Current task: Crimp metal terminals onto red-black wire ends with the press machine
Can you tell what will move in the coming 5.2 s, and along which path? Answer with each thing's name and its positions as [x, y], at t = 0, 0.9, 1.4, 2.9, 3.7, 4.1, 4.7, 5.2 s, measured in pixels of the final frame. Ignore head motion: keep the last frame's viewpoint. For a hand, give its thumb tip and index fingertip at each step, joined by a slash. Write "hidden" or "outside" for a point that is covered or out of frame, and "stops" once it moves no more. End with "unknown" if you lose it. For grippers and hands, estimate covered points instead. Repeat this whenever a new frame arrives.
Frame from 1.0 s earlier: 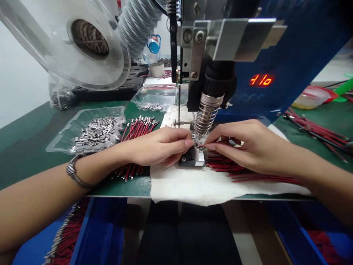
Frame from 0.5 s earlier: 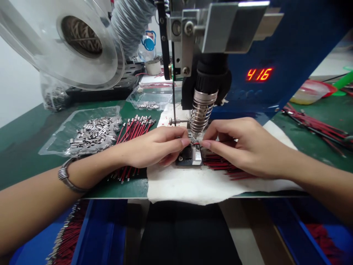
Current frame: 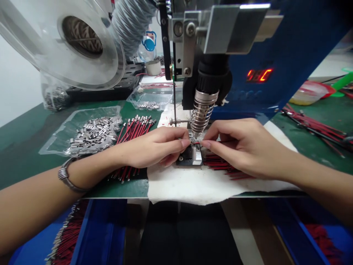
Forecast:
left hand: [192, 142]/[180, 152] [195, 143]/[187, 152] [194, 142]/[187, 152] [192, 143]/[179, 154] [192, 144]/[183, 151] [192, 143]/[185, 152] [193, 143]/[186, 151] [192, 143]/[177, 153]

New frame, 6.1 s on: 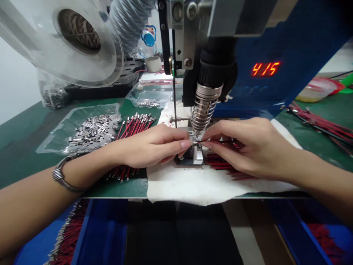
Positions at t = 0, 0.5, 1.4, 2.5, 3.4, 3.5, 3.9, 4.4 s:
left hand: [194, 146]/[174, 158] [190, 147]/[171, 154] [184, 148]/[159, 129] [185, 146]/[158, 130] [181, 128]/[156, 130] [181, 128]/[156, 130] [179, 126]/[161, 129] [180, 127]/[169, 129]
right hand: [207, 145]/[203, 146] [207, 146]/[204, 148] [209, 145]/[205, 146] [211, 147]/[204, 149] [213, 147]/[208, 153] stops

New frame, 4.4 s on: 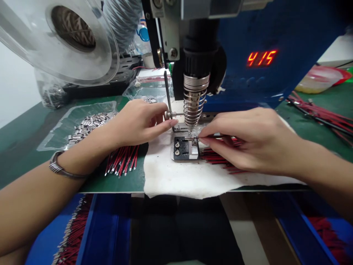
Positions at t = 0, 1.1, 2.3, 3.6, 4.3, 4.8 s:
red-black wire with metal terminal: [201, 138] [199, 145] [198, 143] [196, 139] stops
left hand: [175, 122]/[164, 125] [175, 124]/[164, 125] [181, 140]/[163, 126] [182, 141]/[163, 126] [182, 133]/[159, 126] [183, 135]/[160, 127]

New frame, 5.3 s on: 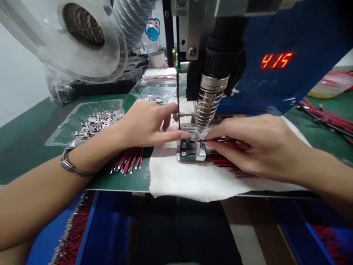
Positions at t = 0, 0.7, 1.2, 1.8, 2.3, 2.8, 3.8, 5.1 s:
left hand: [191, 136]/[169, 126] [188, 129]/[172, 125] [188, 130]/[175, 125] [187, 130]/[174, 125] [188, 131]/[177, 124] [188, 131]/[175, 125] [187, 131]/[178, 124] [186, 133]/[175, 124]

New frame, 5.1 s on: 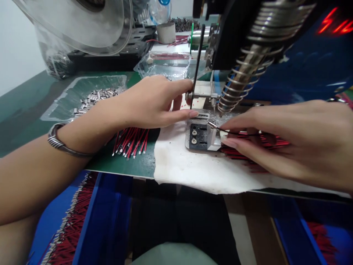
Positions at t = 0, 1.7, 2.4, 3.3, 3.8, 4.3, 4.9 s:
red-black wire with metal terminal: [226, 132] [219, 129] [230, 129] [231, 189] [232, 203] [232, 184] [233, 123]
left hand: [198, 118]/[184, 108] [197, 118]/[186, 107] [193, 120]/[183, 108] [196, 118]/[178, 109] [195, 117]/[179, 109] [197, 114]/[177, 109] [195, 109]/[180, 106]
right hand: [232, 139]/[224, 134] [234, 150]/[221, 129] [252, 150]/[238, 134] unknown

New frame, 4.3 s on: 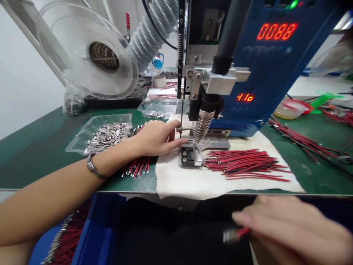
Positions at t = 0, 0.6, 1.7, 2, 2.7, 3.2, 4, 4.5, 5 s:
red-black wire with metal terminal: [221, 196] [207, 147] [204, 149] [204, 149] stops

